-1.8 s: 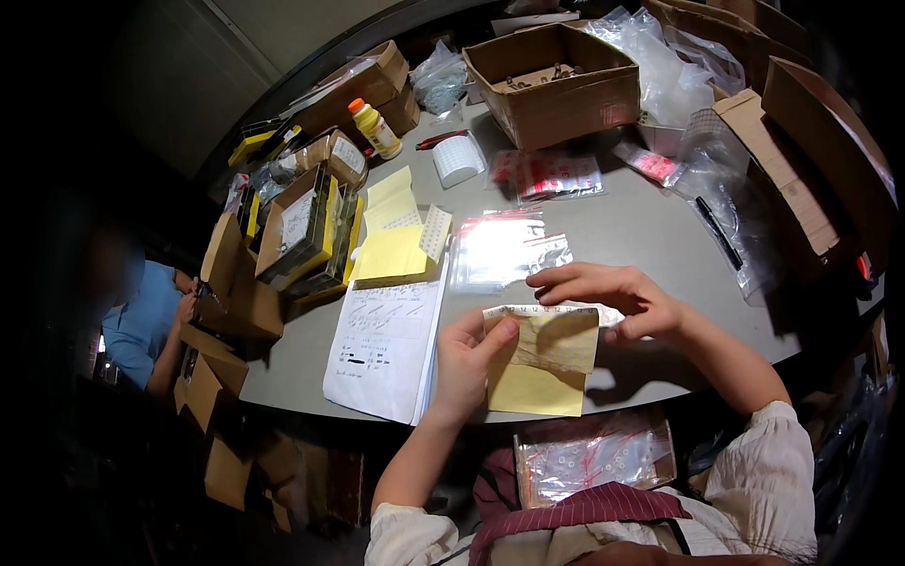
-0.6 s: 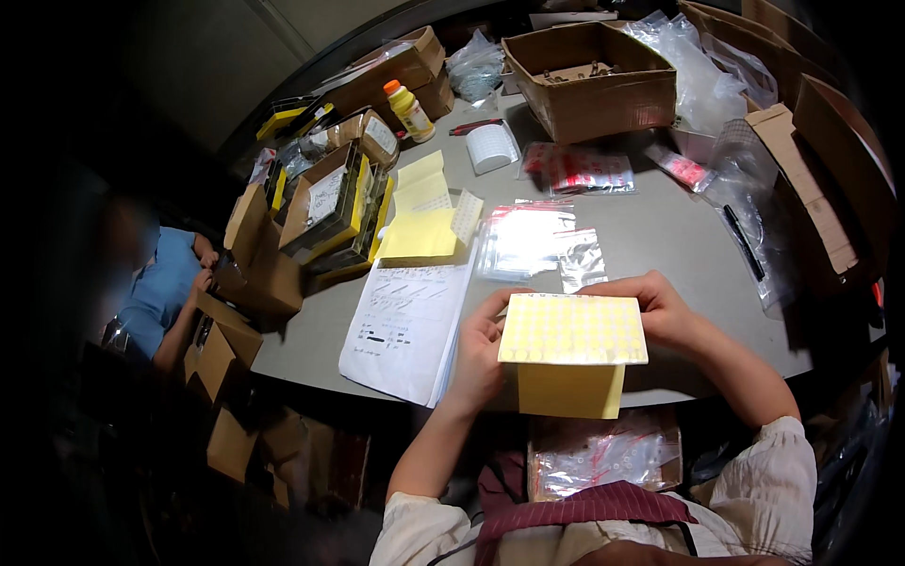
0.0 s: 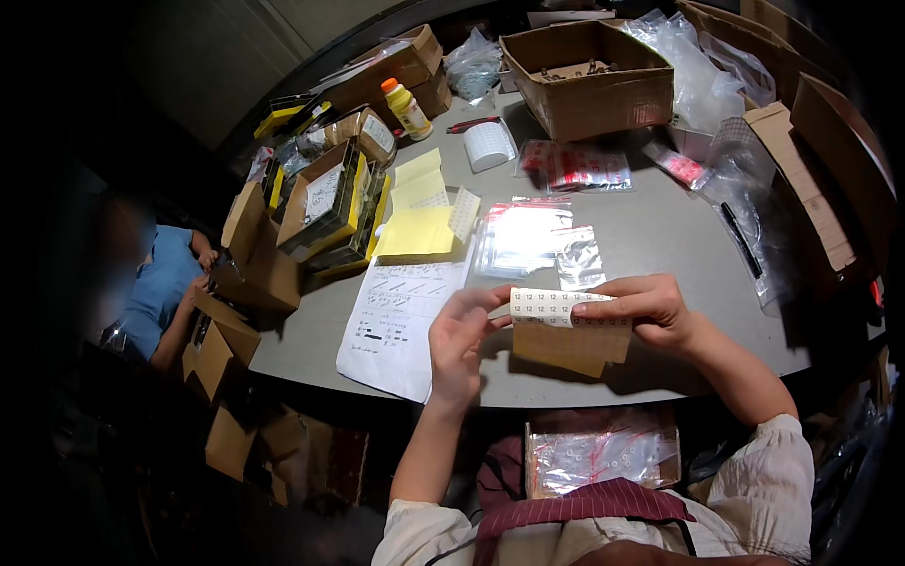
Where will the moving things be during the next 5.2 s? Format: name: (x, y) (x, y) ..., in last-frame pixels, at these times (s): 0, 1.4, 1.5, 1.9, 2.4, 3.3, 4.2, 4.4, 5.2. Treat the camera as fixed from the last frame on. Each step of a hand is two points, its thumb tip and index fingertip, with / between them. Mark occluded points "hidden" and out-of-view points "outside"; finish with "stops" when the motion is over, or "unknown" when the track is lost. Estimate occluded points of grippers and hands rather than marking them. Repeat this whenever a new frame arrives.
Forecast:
yellow sheet of number stickers: (568, 328) (569, 364) (569, 367) (551, 368) (546, 357) (559, 362) stops
small clear zip bag: (578, 258) (578, 258) (578, 258) (578, 258) (597, 248) (638, 274) stops
left hand: (488, 314)/(496, 297) (549, 325)/(545, 323) (549, 326)/(543, 324) (526, 321)/(524, 327) (516, 314)/(517, 318) (523, 317)/(522, 320) (522, 319)/(520, 323) (523, 319)/(521, 323) (516, 317)/(516, 317)
right hand: (631, 321)/(583, 313) (586, 324)/(583, 304) (591, 328)/(582, 309) (577, 337)/(560, 318) (603, 252)/(613, 236) (606, 234)/(622, 216) (573, 246)/(579, 237) (591, 234)/(598, 220) (589, 226)/(607, 204)

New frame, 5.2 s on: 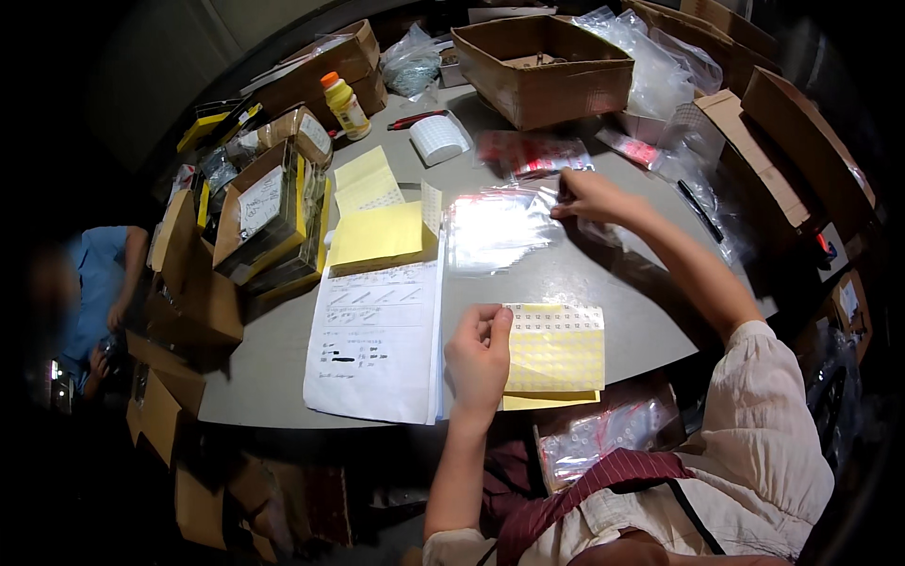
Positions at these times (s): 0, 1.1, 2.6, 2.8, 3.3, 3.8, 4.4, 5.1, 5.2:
yellow sheet of number stickers: (553, 354) (542, 376) (549, 354) (547, 351) (546, 364) (540, 361) stops
small clear zip bag: (549, 211) (637, 216) hidden hidden hidden hidden hidden hidden hidden
small clear zip bag: hidden hidden (528, 211) (557, 211) (569, 215) (569, 215) hidden hidden hidden
left hand: (503, 312)/(500, 312) (483, 317)/(487, 310) (490, 315)/(495, 317) (486, 312)/(490, 314) (521, 321)/(519, 316) (513, 320)/(506, 316) stops
right hand: (551, 213)/(565, 190) (486, 316)/(493, 305) (542, 202)/(543, 185) (561, 213)/(575, 192) (567, 320)/(563, 300) (566, 301)/(560, 286) (562, 209)/(563, 209) (560, 211)/(554, 195) (562, 211)/(556, 195)

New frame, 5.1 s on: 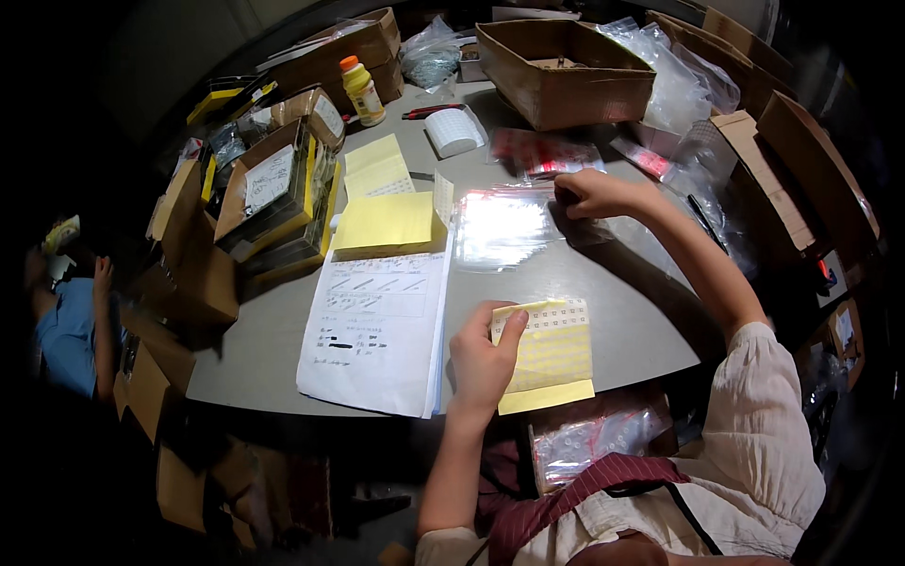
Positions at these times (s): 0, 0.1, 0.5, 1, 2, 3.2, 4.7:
yellow sheet of number stickers: (544, 354) (545, 355) (540, 348) (541, 354) (541, 347) (538, 346) (563, 373)
small clear zip bag: (546, 212) (548, 214) (576, 208) (596, 209) hidden hidden hidden
small clear zip bag: hidden hidden hidden hidden (532, 217) (606, 221) (611, 212)
left hand: (520, 313)/(513, 309) (521, 314)/(513, 311) (510, 309)/(505, 304) (509, 311)/(503, 308) (509, 309)/(506, 302) (495, 305)/(495, 294) (523, 322)/(521, 328)
right hand: (570, 214)/(565, 197) (572, 214)/(567, 197) (579, 211)/(588, 192) (582, 301)/(570, 286) (548, 209)/(547, 192) (586, 233)/(590, 196) (571, 322)/(558, 316)

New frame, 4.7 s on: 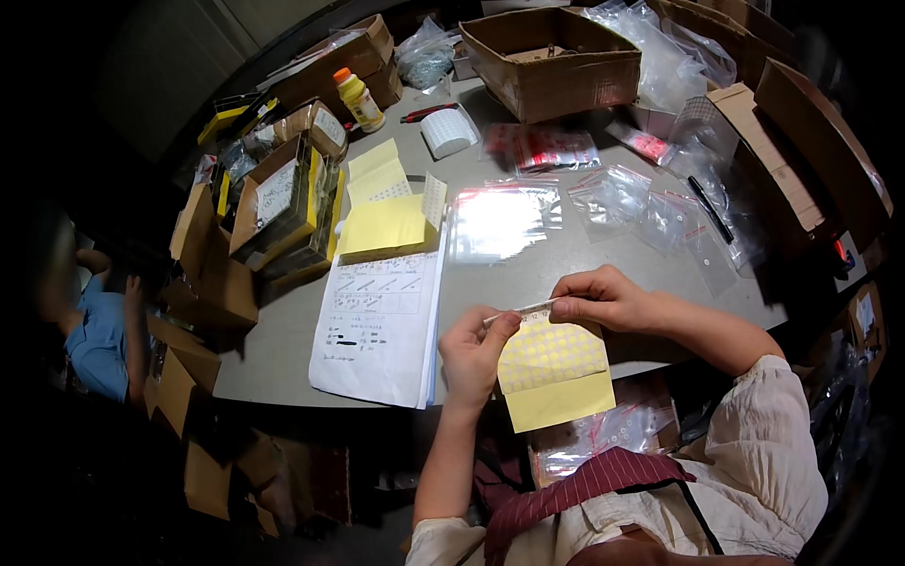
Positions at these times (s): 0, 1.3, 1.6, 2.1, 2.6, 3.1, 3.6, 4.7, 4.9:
yellow sheet of number stickers: (554, 365) (547, 339) (550, 339) (549, 320) (553, 330) (558, 358) (555, 339) (551, 337) (525, 344)
small clear zip bag: hidden (529, 205) (580, 198) hidden hidden hidden hidden hidden hidden
small clear zip bag: hidden hidden hidden hidden hidden hidden (533, 205) (584, 206) hidden
left hand: (512, 316)/(512, 321) (507, 303)/(506, 307) (509, 303)/(507, 304) (504, 304)/(503, 292) (500, 303)/(501, 307) (505, 307)/(504, 315) (505, 306)/(507, 310) (495, 307)/(500, 304) (469, 300)/(478, 297)
right hand: (562, 315)/(550, 308) (542, 197)/(548, 190) (574, 197)/(587, 182) (548, 195)/(551, 175) (543, 276)/(542, 257) (549, 320)/(534, 304) (546, 199)/(551, 184) (594, 223)/(594, 208) (518, 310)/(506, 283)

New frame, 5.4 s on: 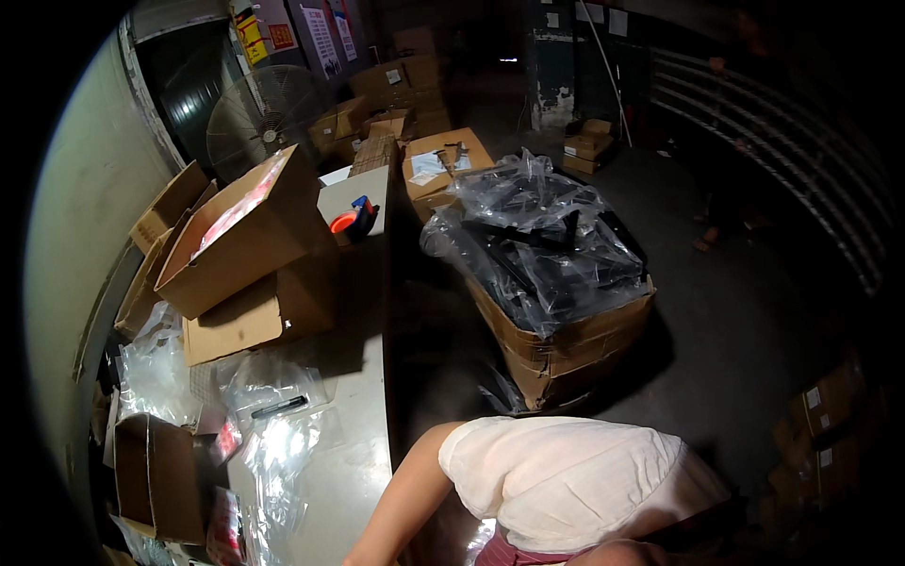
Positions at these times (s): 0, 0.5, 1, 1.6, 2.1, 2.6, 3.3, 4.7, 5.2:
left hand: outside outside outside (350, 561)/(350, 556) outside outside outside outside outside
right hand: outside outside outside outside outside outside (273, 536)/(267, 529) (286, 526)/(273, 532) outside

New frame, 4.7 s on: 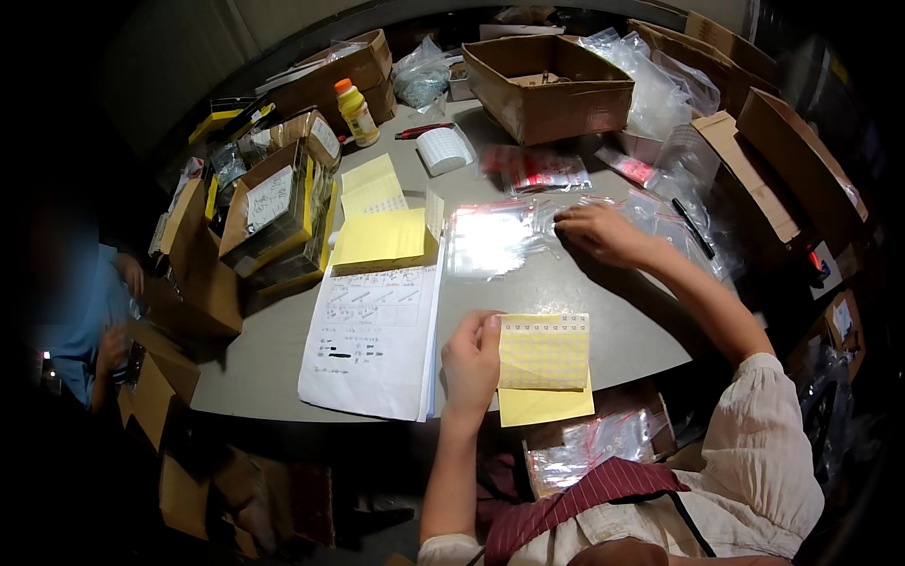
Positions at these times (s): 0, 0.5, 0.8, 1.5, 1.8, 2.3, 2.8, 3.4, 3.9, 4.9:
yellow sheet of number stickers: (544, 365) (544, 366) (538, 365) (525, 355) (523, 360) (529, 351) (530, 357) (540, 377) (535, 373) (535, 368)
small clear zip bag: hidden hidden hidden hidden hidden hidden hidden hidden (566, 248) (545, 244)
left hand: (492, 317)/(499, 316) (494, 318)/(499, 324) (489, 317)/(492, 321) (486, 304)/(486, 315) (482, 311)/(483, 318) (488, 302)/(486, 312) (491, 308)/(488, 319) (512, 318)/(515, 320) (493, 318)/(505, 323) (482, 317)/(486, 326)
right hand: (573, 241)/(562, 226) (520, 319)/(519, 298) (519, 321)/(505, 302) (568, 271)/(559, 258) (554, 273)/(546, 266) (576, 276)/(572, 266) (571, 265)/(563, 255) (546, 300)/(526, 289) (560, 258)/(557, 248) (545, 250)/(530, 223)

